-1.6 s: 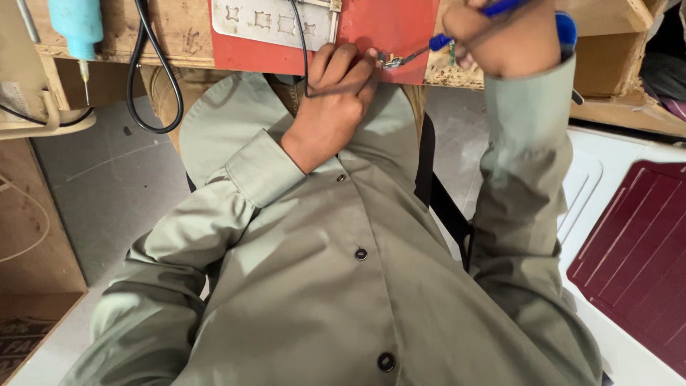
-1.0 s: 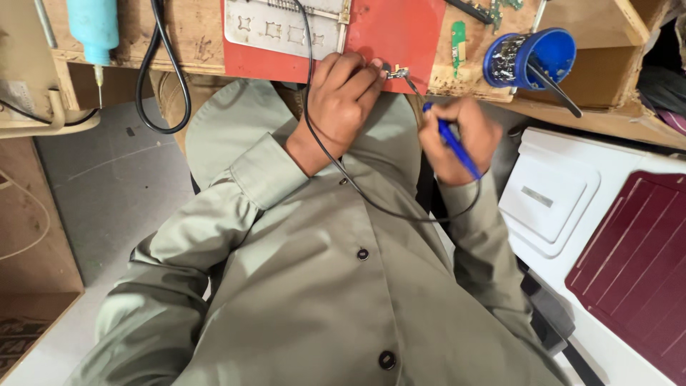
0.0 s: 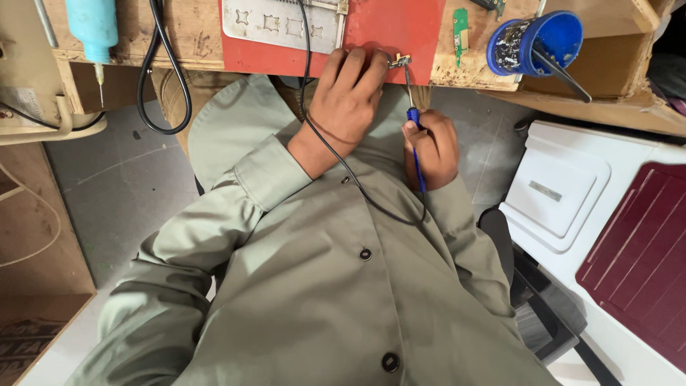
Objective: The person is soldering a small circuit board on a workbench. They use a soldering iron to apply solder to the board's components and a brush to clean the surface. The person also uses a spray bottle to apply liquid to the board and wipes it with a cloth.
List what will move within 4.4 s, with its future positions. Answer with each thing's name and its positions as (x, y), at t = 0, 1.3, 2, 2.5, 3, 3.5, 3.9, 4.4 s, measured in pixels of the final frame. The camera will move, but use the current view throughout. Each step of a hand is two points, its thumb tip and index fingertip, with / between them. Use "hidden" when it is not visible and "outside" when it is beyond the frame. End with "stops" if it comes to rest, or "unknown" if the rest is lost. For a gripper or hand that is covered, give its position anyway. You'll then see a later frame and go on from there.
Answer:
blue soldering iron: (415, 125) (434, 120) (424, 118) (442, 96) (409, 125) (408, 124) (408, 124) (419, 129)
left hand: (375, 86)/(375, 64) (374, 88)/(376, 54) (372, 85)/(374, 52) (373, 87)/(375, 56) (370, 83)/(373, 49) (369, 83)/(372, 54) stops
right hand: (405, 124)/(411, 132) (428, 110)/(441, 113) (412, 110)/(427, 111) (421, 87)/(435, 91) (398, 122)/(407, 125) (398, 122)/(406, 127) (398, 122)/(406, 124) (412, 120)/(420, 123)

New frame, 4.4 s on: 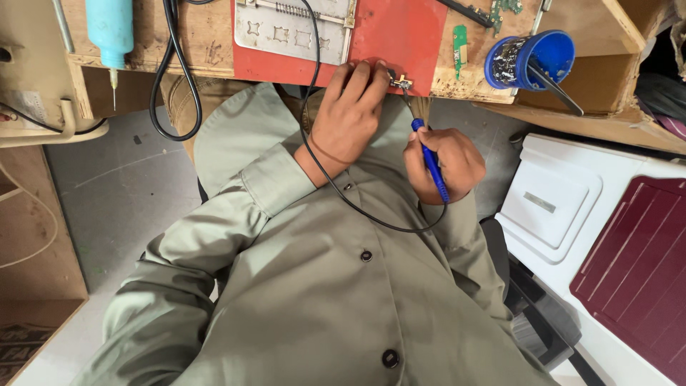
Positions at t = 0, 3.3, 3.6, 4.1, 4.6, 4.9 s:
blue soldering iron: (423, 140) hidden hidden hidden outside outside
left hand: (375, 99)/(377, 70) (378, 111)/(383, 92) (374, 107)/(386, 81) (376, 104)/(387, 81) (371, 104)/(382, 81) (370, 105)/(381, 82)

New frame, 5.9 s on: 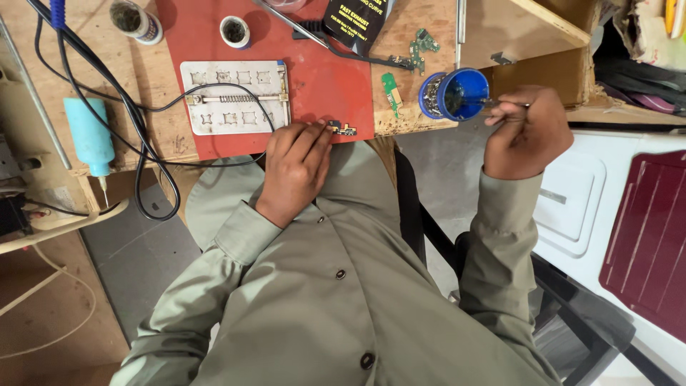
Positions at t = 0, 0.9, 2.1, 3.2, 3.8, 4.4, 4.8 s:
metal tweezers: (494, 102) (527, 104) (493, 103) (490, 108) (513, 108) (458, 127) (411, 126)
right hand: (524, 101)/(505, 105) (575, 108)/(564, 109) (523, 108)/(510, 113) (516, 114)/(499, 108) (555, 108)/(551, 113) (501, 125)/(495, 127) (446, 122)/(441, 122)

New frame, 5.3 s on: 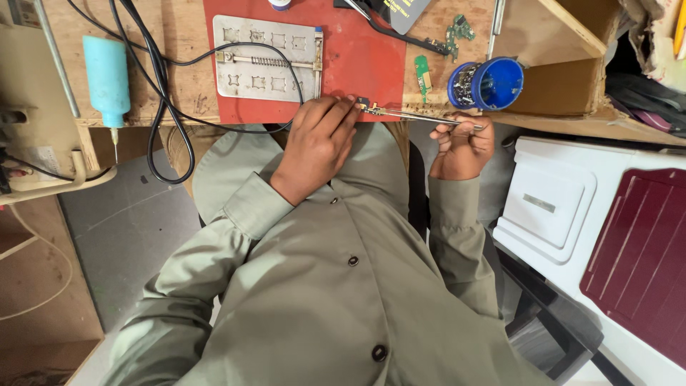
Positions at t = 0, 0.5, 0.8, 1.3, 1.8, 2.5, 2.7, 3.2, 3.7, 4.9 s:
metal tweezers: (429, 119) (431, 121) (430, 121) (435, 125) (423, 127) (409, 135) (422, 129) (410, 134) (417, 132) (429, 128)
right hand: (469, 120)/(464, 120) (472, 122)/(467, 122) (464, 122)/(461, 122) (465, 126)/(463, 126) (454, 131)/(443, 130) (442, 148)/(428, 141) (454, 146)/(441, 138) (442, 142)/(429, 138) (447, 139)/(435, 137) (463, 134)/(460, 132)

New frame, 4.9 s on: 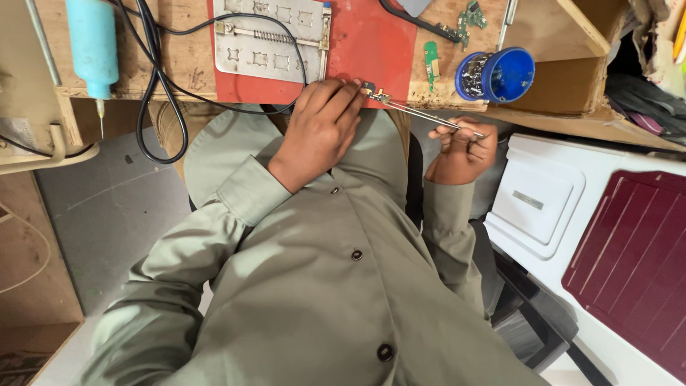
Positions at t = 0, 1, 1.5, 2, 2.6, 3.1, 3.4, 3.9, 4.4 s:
blue soldering iron: hidden hidden hidden hidden hidden outside (458, 108) (402, 157) (399, 155)
metal tweezers: (433, 119) (421, 113) (552, 120) (535, 86) (539, 94) stops
right hand: (468, 127)/(464, 125) (453, 120)/(451, 122) (595, 146)/(588, 145) (546, 89)/(583, 72) outside outside (447, 123)/(458, 107) (401, 157)/(404, 161) (395, 158)/(397, 159)

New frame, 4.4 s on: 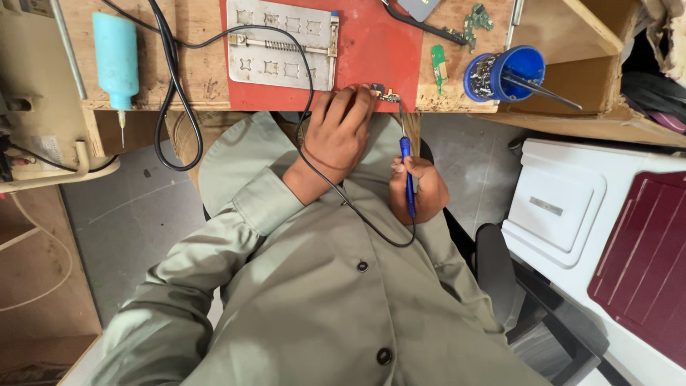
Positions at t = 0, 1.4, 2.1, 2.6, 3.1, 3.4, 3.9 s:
right hand: (403, 160)/(405, 161) (397, 165)/(401, 163) (399, 167)/(403, 168) (402, 161)/(404, 159) (405, 164)/(408, 164) (415, 165)/(419, 160) (423, 162)/(425, 157)

